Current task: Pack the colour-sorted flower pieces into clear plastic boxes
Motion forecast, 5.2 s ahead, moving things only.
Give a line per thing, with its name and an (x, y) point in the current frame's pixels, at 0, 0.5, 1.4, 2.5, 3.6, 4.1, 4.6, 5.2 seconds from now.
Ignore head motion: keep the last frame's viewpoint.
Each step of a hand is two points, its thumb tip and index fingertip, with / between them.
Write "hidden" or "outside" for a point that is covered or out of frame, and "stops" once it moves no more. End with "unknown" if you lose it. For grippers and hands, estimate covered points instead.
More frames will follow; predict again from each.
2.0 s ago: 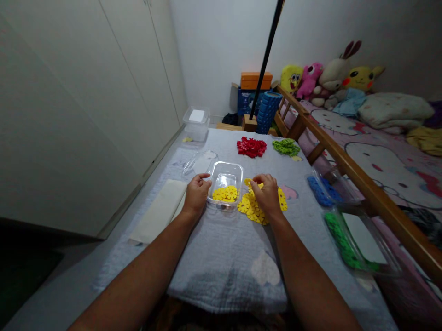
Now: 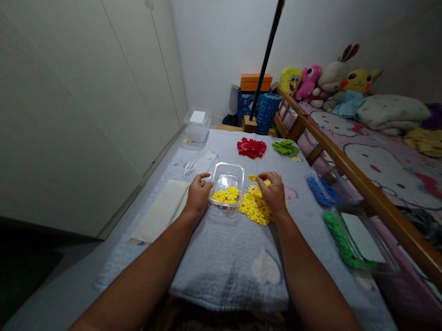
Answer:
yellow flower piece: (252, 178) (233, 190) hidden hidden hidden hidden hidden hidden
yellow flower piece: hidden hidden (260, 185) (235, 188) hidden hidden hidden hidden
yellow flower piece: hidden hidden hidden hidden hidden (265, 185) (260, 183) (233, 189)
right hand: (258, 179)/(256, 181) (239, 186)/(235, 188) (258, 183)/(253, 179) (241, 186)/(237, 188) (265, 181)/(261, 178) (263, 185)/(261, 182) (265, 183)/(262, 181) (238, 187)/(235, 188)

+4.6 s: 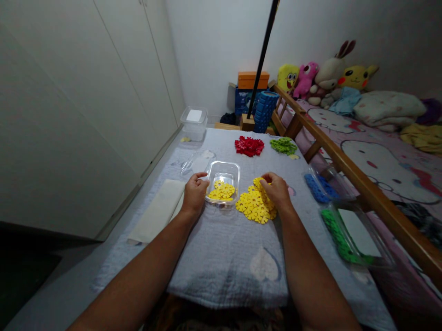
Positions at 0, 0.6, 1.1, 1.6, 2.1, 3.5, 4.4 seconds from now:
yellow flower piece: (258, 181) (230, 187) hidden hidden hidden hidden hidden
yellow flower piece: hidden hidden hidden hidden hidden (260, 185) (248, 176)
right hand: (262, 181)/(260, 179) (236, 185)/(232, 186) (239, 183)/(235, 180) (261, 183)/(260, 181) (257, 177)/(254, 178) (256, 185)/(254, 181) (252, 178)/(252, 180)

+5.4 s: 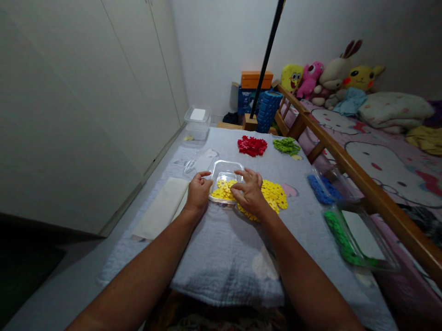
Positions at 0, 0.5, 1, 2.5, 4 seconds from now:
yellow flower piece: hidden hidden (261, 183) (233, 182) hidden
right hand: (232, 190)/(230, 192) (231, 190)/(230, 190) (264, 176)/(259, 173) (237, 185)/(235, 186) (262, 175)/(261, 177)

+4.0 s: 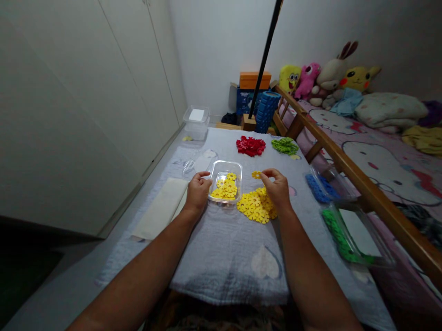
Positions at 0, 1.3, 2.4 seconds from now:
yellow flower piece: hidden (267, 185) (258, 179)

